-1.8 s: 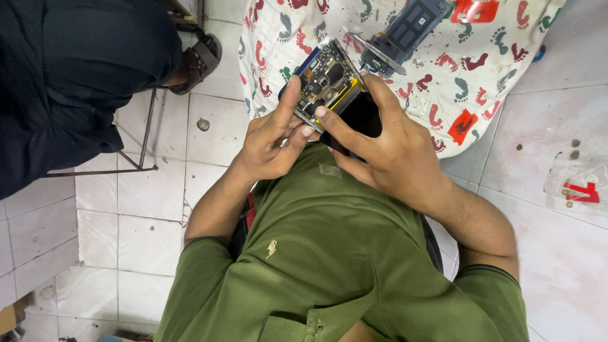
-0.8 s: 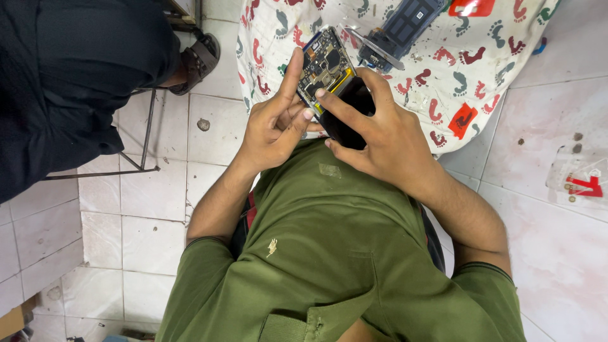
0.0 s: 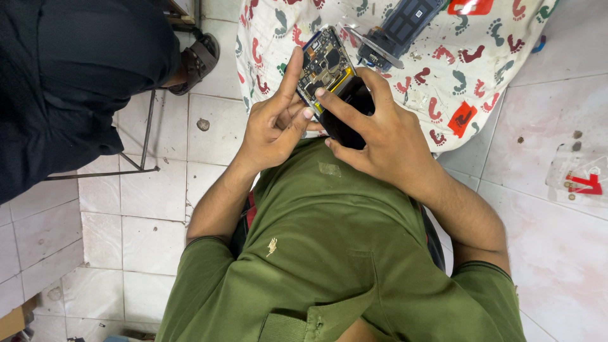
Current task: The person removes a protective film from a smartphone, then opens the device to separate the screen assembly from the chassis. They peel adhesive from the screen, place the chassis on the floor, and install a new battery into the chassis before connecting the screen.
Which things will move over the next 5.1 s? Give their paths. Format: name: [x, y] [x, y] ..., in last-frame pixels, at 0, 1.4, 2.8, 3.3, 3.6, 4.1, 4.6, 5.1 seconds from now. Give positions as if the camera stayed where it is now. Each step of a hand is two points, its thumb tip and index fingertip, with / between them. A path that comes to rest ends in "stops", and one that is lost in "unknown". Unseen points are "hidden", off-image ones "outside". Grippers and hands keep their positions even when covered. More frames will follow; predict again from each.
phone chassis with exposed circuit board: [329, 76] [279, 33] [267, 56] [285, 55] [295, 76] [308, 102] [308, 92] [298, 76]
black phone screen: [350, 110] [287, 96] [317, 94] [308, 133] [305, 151] [305, 169] [302, 158] [285, 133]
left hand: [307, 109]/[293, 53] [246, 62]/[321, 25] [264, 63]/[308, 13] [260, 109]/[330, 16] [263, 128]/[347, 40] [273, 151]/[365, 67] [266, 134]/[360, 65] [260, 104]/[349, 60]
right hand: [332, 143]/[321, 95] [397, 132]/[420, 83] [446, 88]/[453, 76] [447, 88]/[453, 76] [446, 87]/[452, 75] [446, 85]/[451, 76] stops

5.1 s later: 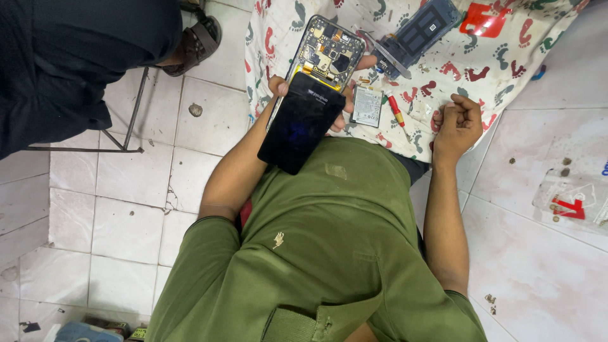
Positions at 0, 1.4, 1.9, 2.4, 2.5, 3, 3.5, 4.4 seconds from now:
phone chassis with exposed circuit board: [321, 68] [321, 63] [322, 63] [307, 62] [323, 63] [329, 60] stops
black phone screen: [299, 124] [301, 112] [303, 114] [290, 113] [303, 113] [308, 111] stops
left hand: [280, 91]/[372, 60] [290, 80]/[356, 63] [297, 79]/[355, 81] [278, 79]/[338, 73] [295, 77]/[350, 79] [299, 75]/[359, 75] [294, 76]/[357, 59] [297, 79]/[358, 58]
right hand: [453, 99]/[455, 94] [452, 98]/[454, 92] [456, 100]/[457, 94] [442, 93]/[444, 86] [455, 99]/[457, 93] [459, 99]/[462, 93] [458, 97]/[458, 90] [457, 97]/[456, 92]

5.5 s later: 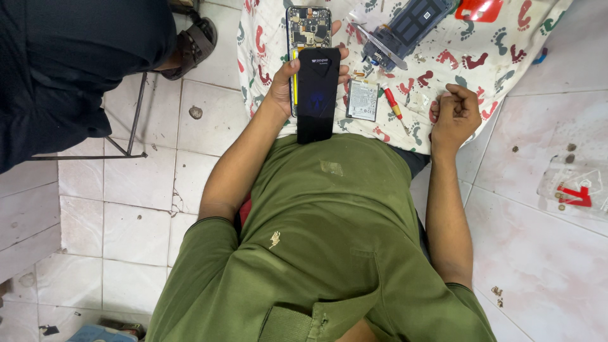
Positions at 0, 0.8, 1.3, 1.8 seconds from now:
phone chassis with exposed circuit board: [310, 46] [293, 54] [301, 55] [301, 54]
black phone screen: [316, 96] [306, 104] [311, 104] [311, 104]
left hand: [296, 63]/[336, 27] [282, 68]/[327, 42] [290, 69]/[332, 38] [292, 67]/[334, 34]
right hand: [450, 89]/[451, 82] [437, 88]/[439, 83] [443, 96]/[443, 91] [445, 94]/[444, 91]

